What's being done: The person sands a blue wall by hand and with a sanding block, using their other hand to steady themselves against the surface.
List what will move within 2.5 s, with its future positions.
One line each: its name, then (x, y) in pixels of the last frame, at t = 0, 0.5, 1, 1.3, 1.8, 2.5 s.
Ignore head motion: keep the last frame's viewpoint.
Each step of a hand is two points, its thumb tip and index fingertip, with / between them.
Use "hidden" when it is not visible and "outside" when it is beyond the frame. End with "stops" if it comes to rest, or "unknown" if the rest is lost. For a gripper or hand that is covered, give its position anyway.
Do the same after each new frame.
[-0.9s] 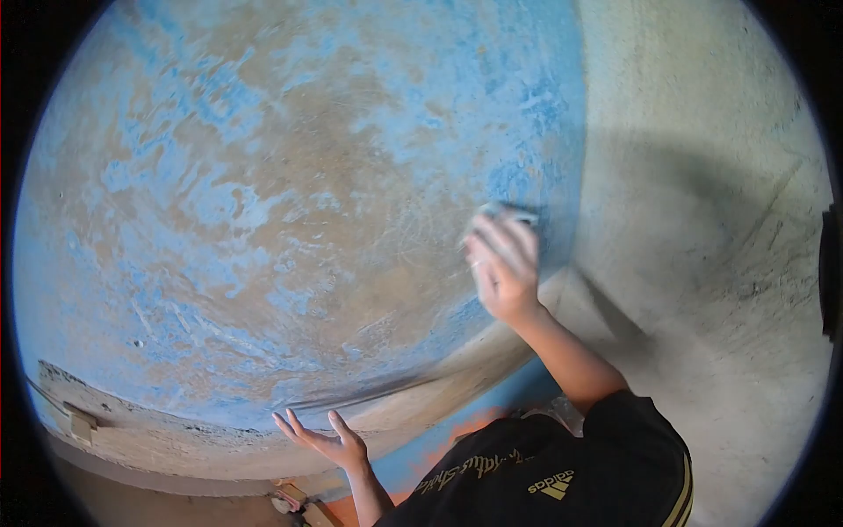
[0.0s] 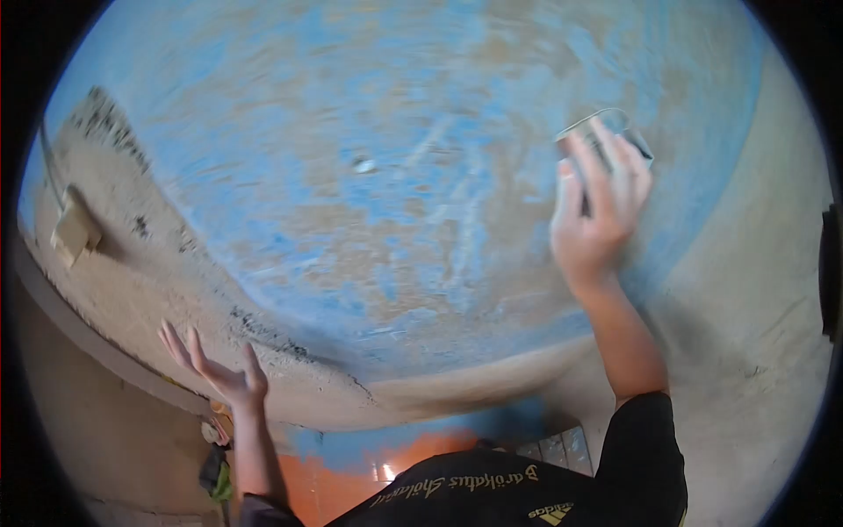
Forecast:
sanding block: (603, 148) (279, 195) (207, 140) (188, 131) (177, 133) (174, 128)
left hand: (241, 336)/(190, 324) (170, 296)/(136, 271) (182, 296)/(158, 264) (177, 298)/(153, 265) (177, 297)/(152, 267) (181, 306)/(154, 270)
right hand: (540, 172)/(540, 150) (284, 229)/(255, 231) (222, 181)/(199, 173) (211, 177)/(188, 169) (201, 169)/(176, 168) (192, 165)/(173, 158)

